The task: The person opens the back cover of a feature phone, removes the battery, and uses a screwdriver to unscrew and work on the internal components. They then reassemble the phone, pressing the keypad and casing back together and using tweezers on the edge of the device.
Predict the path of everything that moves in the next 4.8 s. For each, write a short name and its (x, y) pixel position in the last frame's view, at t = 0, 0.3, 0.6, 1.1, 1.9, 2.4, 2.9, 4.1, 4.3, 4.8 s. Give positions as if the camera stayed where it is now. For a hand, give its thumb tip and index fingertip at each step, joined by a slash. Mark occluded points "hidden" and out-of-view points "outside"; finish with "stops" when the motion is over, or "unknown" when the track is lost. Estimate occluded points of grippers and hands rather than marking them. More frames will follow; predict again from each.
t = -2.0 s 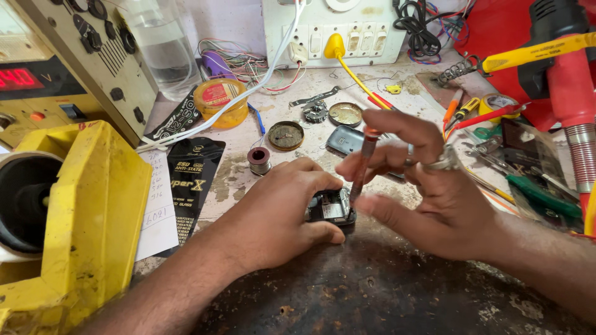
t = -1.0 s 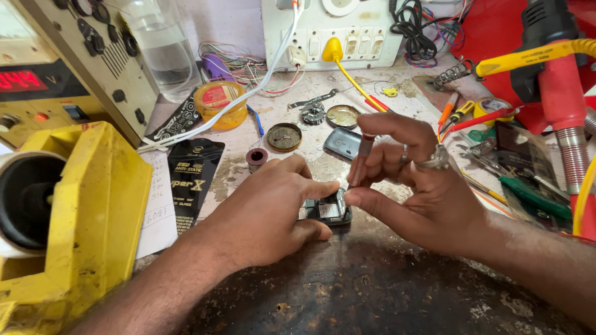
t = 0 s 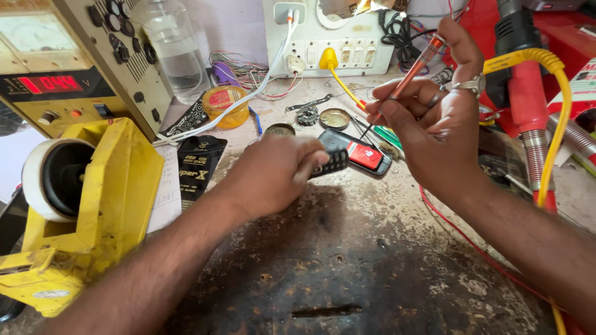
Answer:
black keypad feature phone: (312, 166) (316, 153) (314, 151) (323, 153) (291, 163) (299, 163) (307, 172) (317, 132) (312, 132) (320, 144)
orange precision screwdriver: (406, 81) (407, 78) (397, 86) (379, 101) (403, 117) (397, 126) stops
left hand: (324, 156)/(320, 157) (329, 131)/(320, 142) (319, 127)/(313, 141) (332, 127)/(327, 137) (305, 179)/(298, 165) (303, 186)/(299, 172) (310, 196)/(303, 183) (342, 175)/(282, 99) (335, 178)/(273, 93) (334, 203)/(295, 94)
right hand: (387, 108)/(445, 37) (385, 102)/(442, 34) (379, 106)/(426, 49) (373, 116)/(401, 73) (401, 137)/(395, 132) (334, 190)/(331, 183) (352, 146)/(354, 142) (347, 186)/(346, 148) (349, 186)/(336, 158) (353, 193)/(344, 171)

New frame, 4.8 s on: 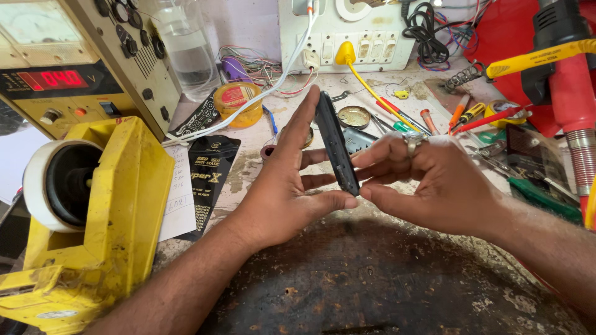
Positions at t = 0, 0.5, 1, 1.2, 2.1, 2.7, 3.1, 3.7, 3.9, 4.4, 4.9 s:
black keypad feature phone: (336, 143) (334, 151) (331, 152) (333, 152) (343, 155) (345, 159) (344, 163) (346, 170) (346, 168) (351, 168) (358, 171)
left hand: (351, 206)/(310, 90) (346, 207)/(314, 98) (336, 193)/(307, 103) (342, 192)/(311, 108) (341, 191)/(330, 111) (345, 200)/(338, 115) (342, 202)/(337, 116) (344, 193)/(336, 119) (346, 197)/(339, 119) (348, 203)/(345, 120) (358, 212)/(357, 124)
right hand: (371, 195)/(360, 171) (360, 192)/(339, 143) (357, 194)/(350, 126) (356, 203)/(358, 123) (360, 187)/(349, 124) (363, 190)/(356, 116) (357, 194)/(354, 120) (360, 174)/(353, 122) (361, 174)/(353, 113) (366, 167)/(357, 123) (376, 144)/(367, 131)

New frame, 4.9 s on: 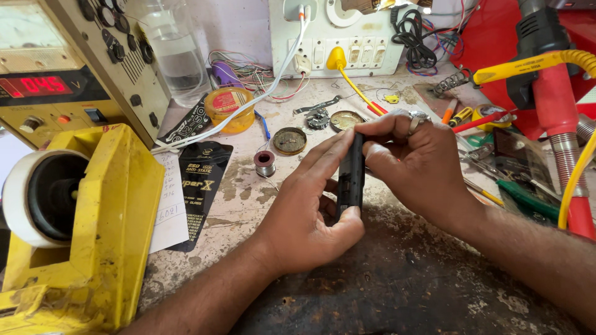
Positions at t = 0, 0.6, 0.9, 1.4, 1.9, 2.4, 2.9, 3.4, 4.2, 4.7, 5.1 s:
black keypad feature phone: (351, 175) (328, 156) (307, 137) (328, 129) (334, 150) (339, 163) (341, 172) (340, 173) (329, 160) (333, 165) (336, 166)
left hand: (352, 216)/(349, 128) (328, 176)/(297, 99) (312, 160)/(256, 90) (329, 153)/(284, 116) (360, 182)/(312, 120) (356, 195)/(343, 131) (354, 202)/(347, 144) (353, 198)/(350, 161) (349, 204)/(296, 107) (343, 210)/(310, 110) (344, 209)/(318, 112)
right hand: (368, 148)/(359, 135) (361, 179)/(348, 128) (365, 170)/(346, 149) (387, 151)/(377, 109) (384, 172)/(372, 124) (377, 184)/(365, 139) (373, 184)/(365, 164) (371, 188)/(364, 179) (365, 194)/(359, 165) (357, 201)/(353, 165) (358, 202)/(351, 153)

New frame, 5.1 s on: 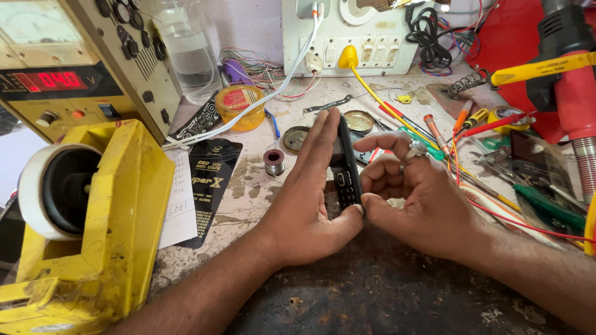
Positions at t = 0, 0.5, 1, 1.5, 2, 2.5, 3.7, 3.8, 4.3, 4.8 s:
black keypad feature phone: (346, 167) (349, 168) (353, 169) (355, 168) (362, 171) (360, 174) (367, 179) (368, 180) (318, 145) (352, 155)
left hand: (353, 210)/(329, 111) (352, 212)/(339, 110) (354, 209)/(345, 114) (358, 202)/(351, 118) (366, 195)/(366, 119) (362, 203)/(363, 126) (377, 212)/(344, 111) (379, 213)/(348, 109) (311, 138)/(288, 95) (369, 198)/(328, 95)
right hand: (366, 203)/(361, 154) (371, 206)/(362, 141) (372, 202)/(361, 177) (372, 196)/(362, 139) (382, 190)/(371, 149) (381, 183)/(373, 135) (399, 159)/(399, 148) (406, 155)/(400, 148) (361, 217)/(353, 165) (391, 164)/(384, 129)

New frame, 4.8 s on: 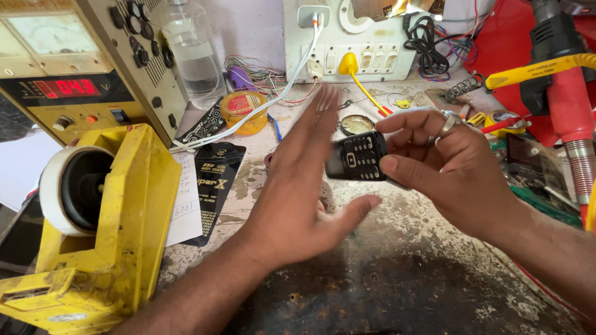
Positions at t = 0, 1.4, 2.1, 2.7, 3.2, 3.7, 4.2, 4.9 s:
black keypad feature phone: (352, 158) (355, 185) (349, 182) (348, 182) (346, 180) (340, 180) stops
left hand: (368, 199)/(328, 100) (367, 170)/(353, 131) (353, 160)/(344, 123) (353, 160)/(343, 123) (349, 158)/(336, 125) (344, 156)/(330, 125) (336, 156)/(322, 126) (331, 153)/(319, 129)
right hand: (390, 167)/(383, 133) (377, 197)/(366, 139) (374, 211)/(355, 142) (373, 209)/(353, 150) (370, 214)/(346, 156) (362, 214)/(339, 153) (366, 217)/(350, 184) (411, 152)/(424, 143)

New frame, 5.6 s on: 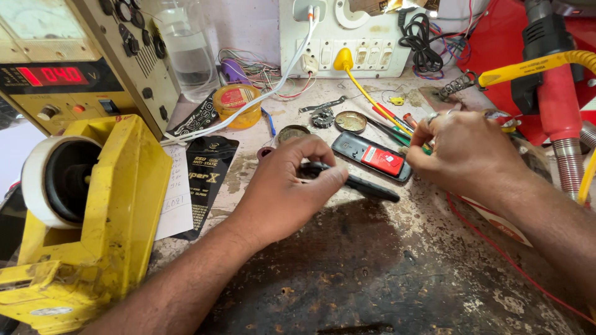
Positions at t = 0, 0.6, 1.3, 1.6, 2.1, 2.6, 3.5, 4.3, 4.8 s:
black keypad feature phone: (350, 181) (355, 184) (331, 146) (342, 158) (352, 177) (357, 186) (360, 182) (350, 175) (350, 175)
metal tweezers: (387, 131) (433, 107) (392, 168) (381, 161) (389, 181) (382, 155) (464, 138) (441, 222) (448, 212)
left hand: (346, 174)/(328, 168) (344, 204)/(317, 200) (319, 151)/(324, 131) (343, 170)/(332, 138) (365, 198)/(331, 118) (367, 208)/(350, 124) (381, 210)/(346, 128) (376, 203)/(338, 136) (378, 207)/(338, 134)
right hand: (412, 153)/(419, 147) (437, 84)/(449, 86) (405, 134)/(414, 149) (380, 156)/(384, 122) (389, 155)/(378, 125) (408, 144)/(400, 98) (416, 142)/(384, 124) (373, 195)/(379, 174) (374, 200)/(373, 175)

